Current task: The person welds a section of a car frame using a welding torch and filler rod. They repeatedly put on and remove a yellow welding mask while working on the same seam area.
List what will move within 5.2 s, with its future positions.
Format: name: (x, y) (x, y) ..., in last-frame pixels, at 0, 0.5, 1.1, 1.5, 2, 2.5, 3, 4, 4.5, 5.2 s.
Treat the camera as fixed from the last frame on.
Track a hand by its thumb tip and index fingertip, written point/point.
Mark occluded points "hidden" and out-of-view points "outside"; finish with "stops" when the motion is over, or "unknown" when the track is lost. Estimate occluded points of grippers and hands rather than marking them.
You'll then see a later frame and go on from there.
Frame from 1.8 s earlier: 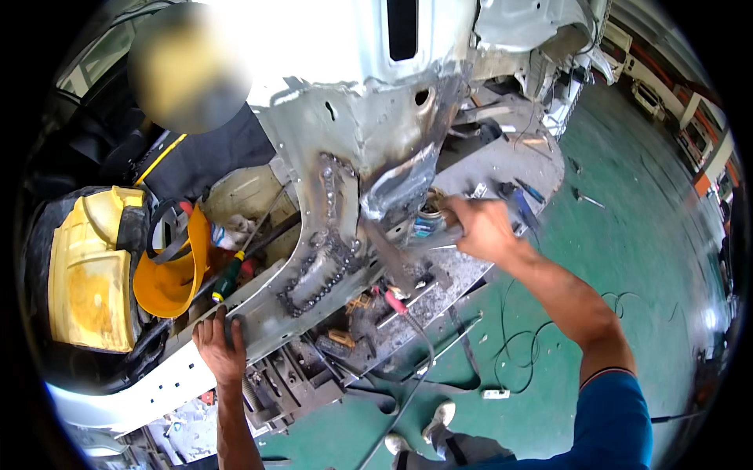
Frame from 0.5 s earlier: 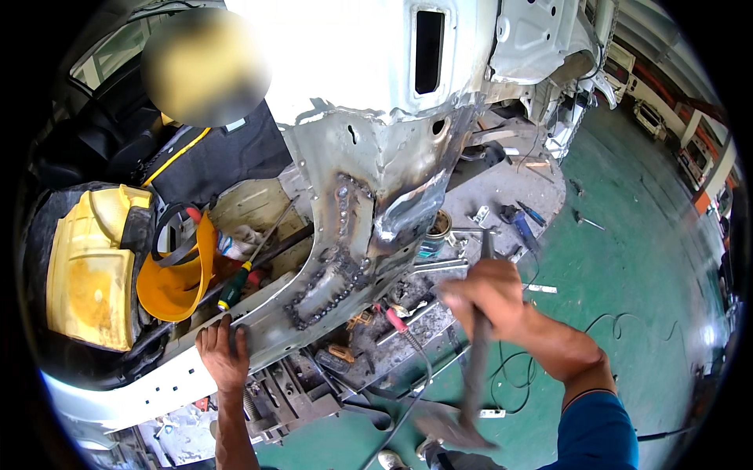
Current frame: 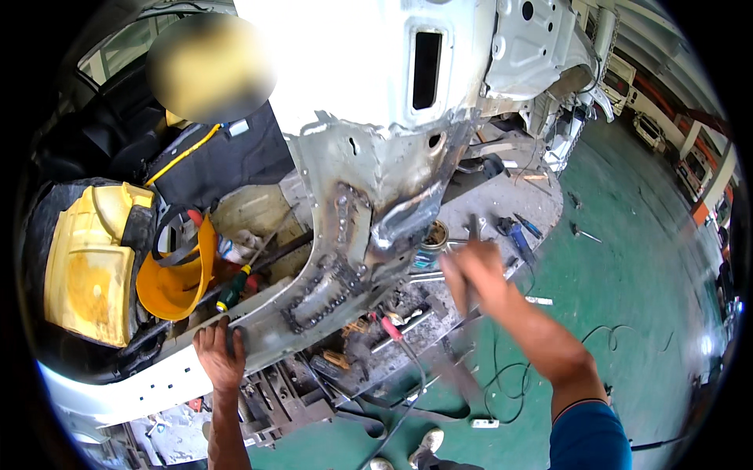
steel hammer with metal handle: (468, 323) (436, 253) (495, 317) (456, 373) (397, 306) (357, 315) (401, 298) (381, 330) (357, 346) (384, 328)
left hand: (236, 332)/(225, 317) (236, 331)/(225, 315) (236, 334)/(226, 318) (242, 340)/(229, 319) (247, 343)/(233, 321) (245, 338)/(233, 322) (244, 338)/(231, 319) (243, 338)/(229, 318) stops
right hand: (450, 267)/(444, 259) (450, 232)/(447, 225) (467, 320)/(470, 313) (443, 398)/(454, 393) (391, 338)/(419, 319) (355, 343)/(392, 333) (382, 336)/(420, 324) (377, 350)/(408, 346) (357, 363)/(387, 351) (374, 345)/(399, 339)

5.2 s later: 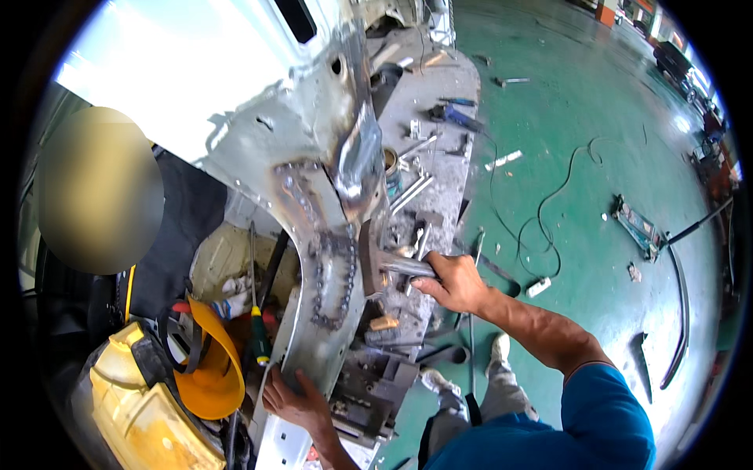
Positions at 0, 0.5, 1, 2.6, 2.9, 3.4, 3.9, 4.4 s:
steel hammer with metal handle: (407, 267) (439, 407) hidden (413, 315) (414, 314) (411, 317) (412, 314) (395, 330)
welding torch with red and black handle: (407, 267) (407, 267) (425, 226) (550, 309) (549, 311) (552, 308) (572, 308) (554, 345)
left hand: (296, 370)/(273, 366) (418, 412)/(419, 401) (457, 437)/(456, 426) (462, 381)/(431, 362) (462, 382)/(431, 363) (459, 383)/(429, 364) (461, 390)/(432, 367) (433, 392)/(405, 372)
right hand: (411, 287)/(426, 266) (451, 410)/(453, 395) (423, 231)/(425, 223) (550, 333)/(552, 318) (550, 334)/(551, 320) (547, 326)/(550, 320) (559, 331)/(554, 304) (559, 372)/(541, 319)

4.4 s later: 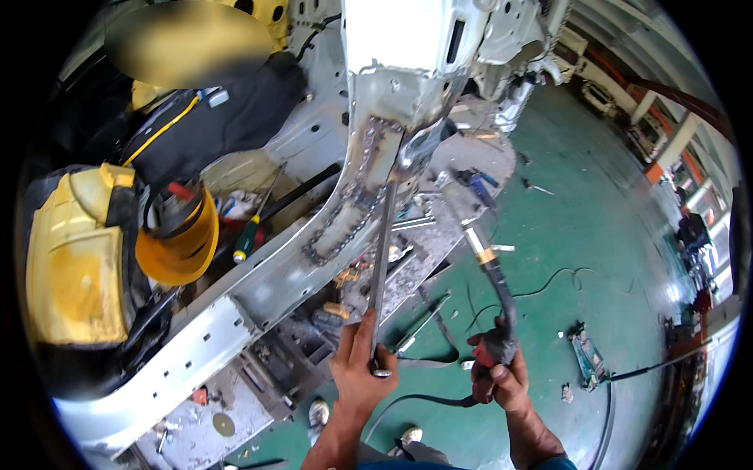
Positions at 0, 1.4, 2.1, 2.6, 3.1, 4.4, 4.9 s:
steel hammer with metal handle: (380, 273) (398, 273) (400, 274) (404, 271) stops
welding torch with red and black handle: (500, 338) (422, 320) (419, 319) (416, 316) (415, 318) (418, 315) (419, 313)
left hand: (379, 349)/(373, 309) (406, 351)/(395, 313) (407, 352)/(395, 315) stops
right hand: (496, 370)/(490, 330) (433, 345)/(465, 307) (430, 342)/(462, 308) (431, 341)/(457, 310) (429, 348)/(462, 312) stops

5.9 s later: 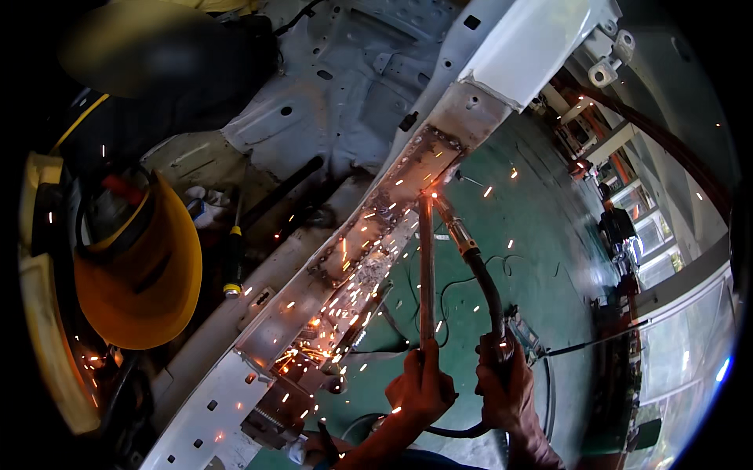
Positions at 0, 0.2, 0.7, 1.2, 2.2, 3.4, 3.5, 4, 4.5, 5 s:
right hand: (479, 372)/(499, 332) (481, 372)/(500, 334) (473, 360)/(492, 323) (478, 356)/(495, 320) (482, 354)/(496, 321) (486, 355)/(498, 321) (486, 354)/(497, 321) (489, 352)/(499, 322) (492, 352)/(500, 322) (500, 368)/(503, 340)

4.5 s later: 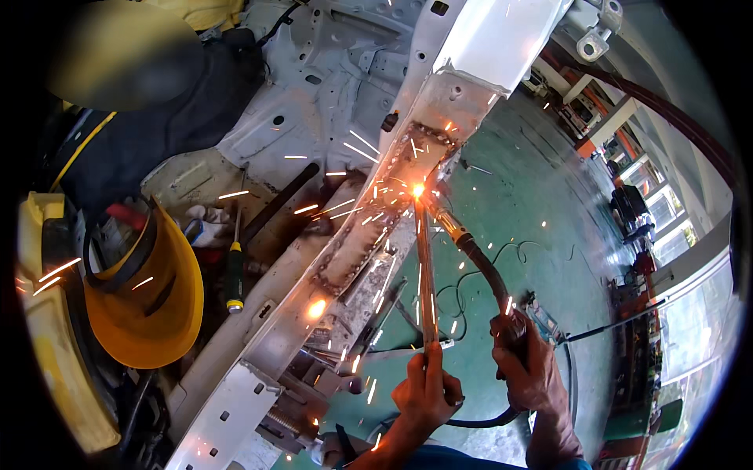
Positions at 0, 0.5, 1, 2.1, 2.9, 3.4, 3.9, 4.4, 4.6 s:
steel hammer with metal handle: (427, 288) (423, 287) (421, 289) (425, 388) (382, 362) (431, 272) (450, 218) (448, 194) (463, 221)
welding torch with red and black handle: (509, 330) (517, 347) (522, 366) (419, 401) (444, 402) (427, 392) (419, 385) (418, 376) (418, 374)
left hand: (442, 374)/(433, 343) (438, 377)/(431, 342) (432, 375)/(424, 341) (428, 390)/(420, 383) (457, 387)/(442, 377) (424, 392)/(407, 381) (414, 381)/(404, 373) (414, 375)/(405, 369) (415, 374)/(406, 368)
right hand: (498, 351)/(507, 319) (508, 367)/(512, 337) (503, 389)/(513, 359) (438, 410)/(422, 379) (405, 388)/(391, 391) (449, 286)/(446, 269) (468, 224)/(467, 203) (467, 200)/(471, 177) (481, 223)/(484, 196)

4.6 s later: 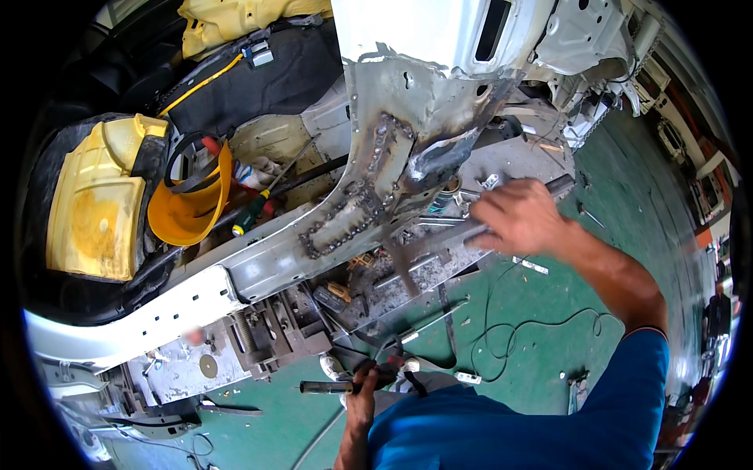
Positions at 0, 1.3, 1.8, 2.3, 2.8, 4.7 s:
steel hammer with metal handle: (447, 235) (434, 237) (432, 222) (382, 239) (377, 258) (417, 268)
welding torch with red and black handle: (378, 375) (370, 371) (368, 373) (356, 367) (342, 364) (356, 374)
left hand: (372, 373)/(374, 364) (366, 365)/(372, 359) (359, 367)/(371, 363) (351, 362)/(363, 364) (337, 355)/(348, 354) (334, 380)/(338, 384)
right hand: (472, 246)/(485, 215) (454, 239)/(479, 216) (444, 243)/(470, 225) (392, 270)/(404, 237) (388, 283)/(400, 252) (398, 284)/(405, 278)

